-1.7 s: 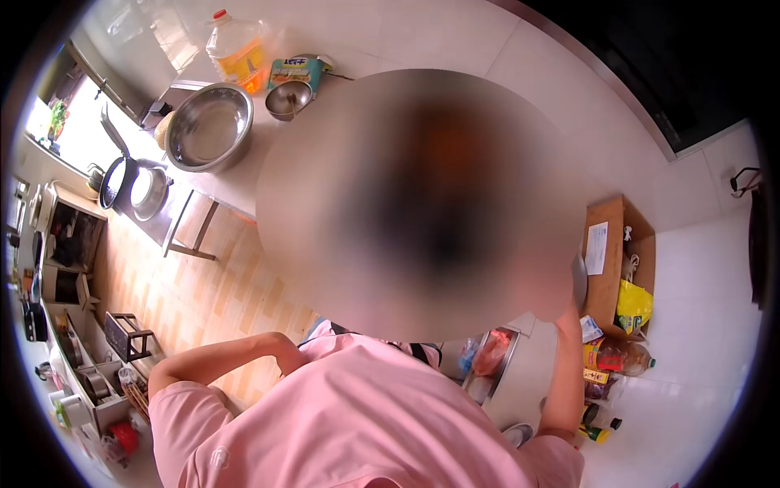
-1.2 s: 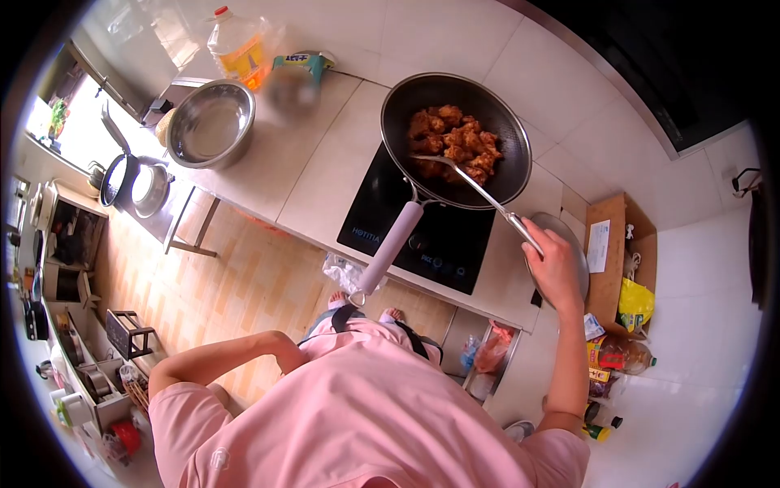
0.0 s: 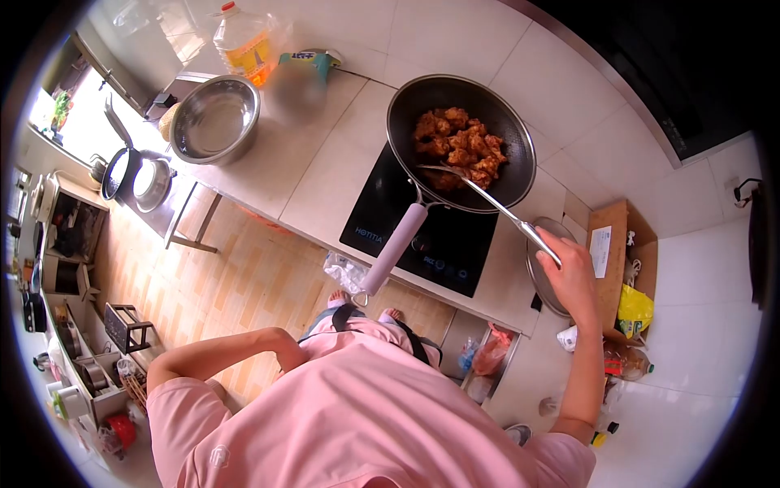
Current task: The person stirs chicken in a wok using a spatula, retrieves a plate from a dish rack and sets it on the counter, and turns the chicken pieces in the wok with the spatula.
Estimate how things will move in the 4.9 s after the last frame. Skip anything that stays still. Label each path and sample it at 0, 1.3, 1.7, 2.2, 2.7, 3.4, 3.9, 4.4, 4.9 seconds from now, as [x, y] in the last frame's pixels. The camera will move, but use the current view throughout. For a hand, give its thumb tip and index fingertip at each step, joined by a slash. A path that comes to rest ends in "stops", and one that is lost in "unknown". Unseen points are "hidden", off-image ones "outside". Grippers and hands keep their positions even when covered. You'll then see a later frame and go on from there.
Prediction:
metal slotted spatula: [490, 199] [510, 191] [517, 177] [516, 167] [530, 170] [506, 185] stops
right hand: [544, 256]/[542, 232] [549, 247]/[551, 226] [545, 232]/[549, 213] [540, 217]/[544, 200] [534, 241]/[538, 228] [500, 248]/[500, 244] stops

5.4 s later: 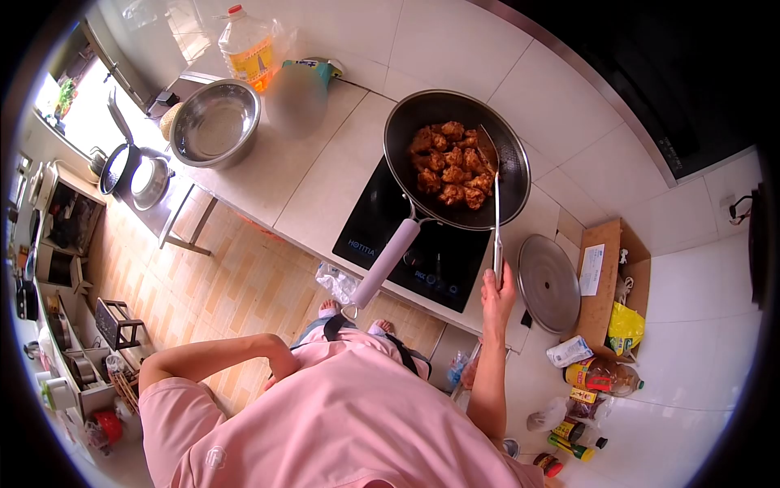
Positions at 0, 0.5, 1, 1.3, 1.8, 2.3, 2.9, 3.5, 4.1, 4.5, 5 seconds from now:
left hand: [277, 389]/[293, 389] [283, 388]/[294, 392] [283, 389]/[290, 392] [282, 390]/[287, 392] [288, 392]/[297, 393] [298, 412]/[299, 414] [280, 312]/[287, 309] [319, 435]/[325, 445] outside outside outside
right hand: [489, 268]/[496, 258] [488, 269]/[494, 259] [486, 272]/[494, 260] [495, 265]/[513, 249] [492, 260]/[510, 241] [523, 284]/[534, 267] [442, 416]/[462, 410] outside outside outside outside

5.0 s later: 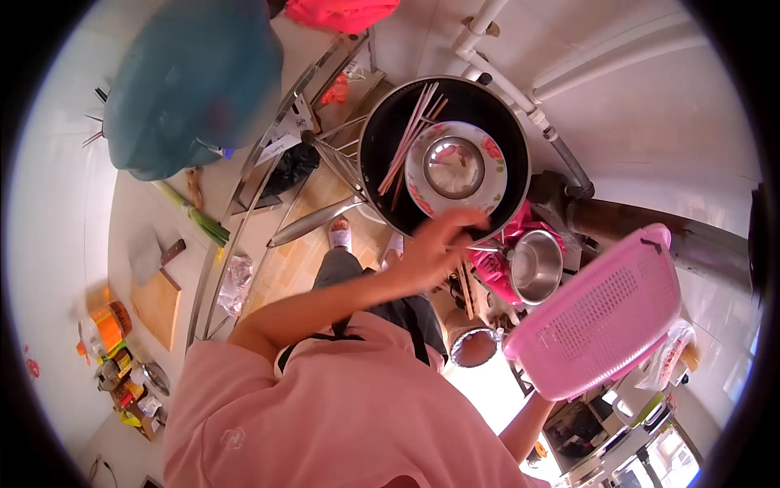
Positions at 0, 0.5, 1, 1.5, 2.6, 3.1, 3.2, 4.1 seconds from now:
white floral plate: [456, 172] [456, 172] [463, 172] [474, 184] [213, 422] outside outside outside
pink plastic colander: [597, 312] [585, 307] [575, 299] [570, 283] [446, 166] hidden hidden hidden
small steel bowl: [453, 167] [453, 167] [471, 171] [460, 193] hidden hidden hidden hidden
bunch of chopsticks: [411, 137] [420, 120] [422, 151] [421, 154] hidden hidden hidden hidden
left hand: [470, 246]/[481, 219] [412, 165]/[401, 153] [430, 141]/[433, 118] [459, 137]/[492, 121] [248, 424]/[234, 412] outside/[288, 486] outside outside
right hand: [588, 363]/[579, 343] [566, 363]/[558, 350] [561, 353]/[553, 341] [560, 357]/[555, 345] [454, 208]/[446, 196] [312, 385]/[316, 382] [304, 387]/[309, 384] [243, 426]/[244, 422]

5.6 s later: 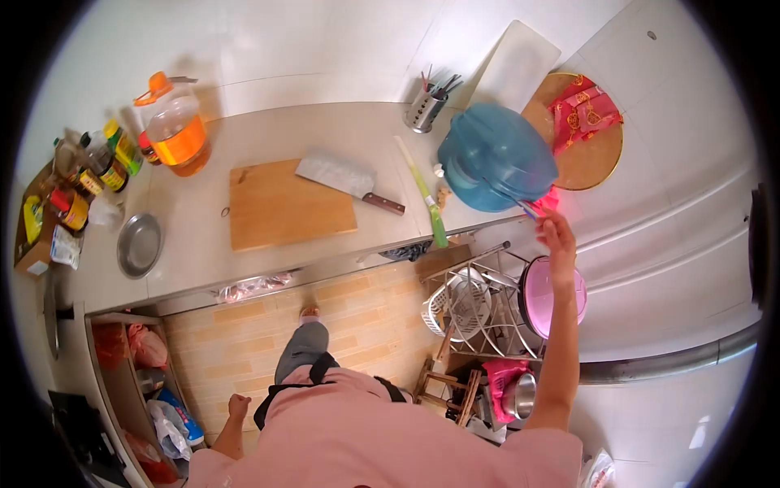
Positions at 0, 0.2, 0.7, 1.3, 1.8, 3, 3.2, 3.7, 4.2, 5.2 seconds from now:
left hand: [250, 398]/[245, 401] [260, 364]/[255, 368] [325, 349]/[325, 355] [376, 332]/[374, 340] [381, 335]/[380, 341] [372, 458]/[374, 454] [353, 464]/[356, 461] outside unknown
right hand: [548, 218]/[544, 209] [574, 178]/[571, 173] [553, 175]/[552, 171] [490, 157]/[490, 154] [537, 150]/[539, 147] unknown

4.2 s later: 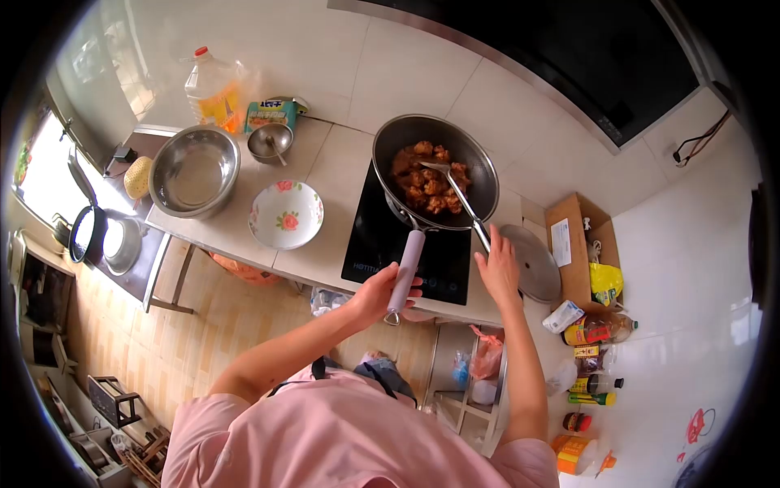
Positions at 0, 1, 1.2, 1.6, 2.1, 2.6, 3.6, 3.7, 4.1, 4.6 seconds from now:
metal slotted spatula: [462, 200] [484, 223] [483, 226] [483, 232] [478, 225] [462, 232] [461, 206] [464, 213] [485, 215] [470, 231]
left hand: [393, 263]/[414, 271] [407, 256]/[422, 261] [408, 256]/[422, 261] [409, 257]/[420, 262] [412, 253]/[420, 257] [413, 259]/[421, 265] unknown
right hand: [483, 254]/[491, 228] [488, 286]/[486, 276] [483, 290]/[482, 279] [479, 292]/[484, 279] [489, 286]/[491, 273] [499, 263]/[488, 254] [502, 251]/[503, 227] [506, 256]/[505, 231] [529, 257]/[526, 236] [512, 258]/[500, 257]

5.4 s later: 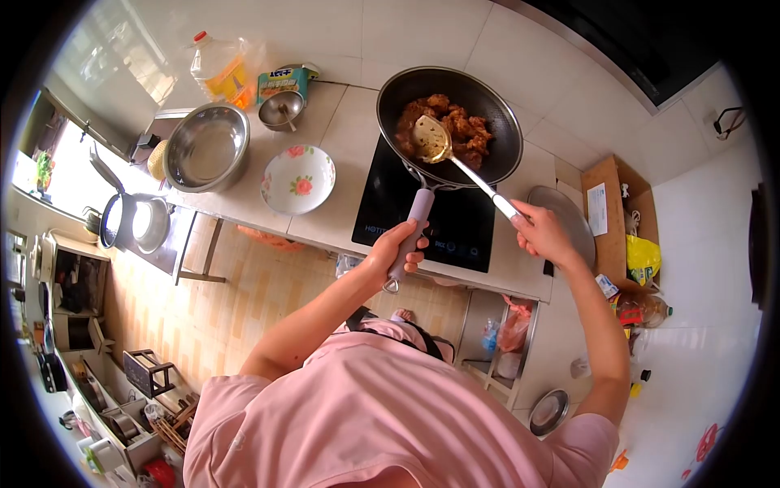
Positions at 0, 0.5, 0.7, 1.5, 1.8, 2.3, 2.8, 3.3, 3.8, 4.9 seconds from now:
metal slotted spatula: [469, 173] [461, 165] [458, 166] [496, 158] [493, 176] [488, 174] [525, 172] [494, 189] [510, 162] [499, 182]
right hand: [515, 217]/[508, 210] [500, 213]/[495, 200] [495, 212]/[491, 200] [535, 206]/[537, 184] [553, 229]/[549, 200] [536, 217]/[531, 196] [569, 213]/[564, 192] [542, 214]/[530, 215] [556, 210]/[549, 199] [551, 229]/[549, 202]

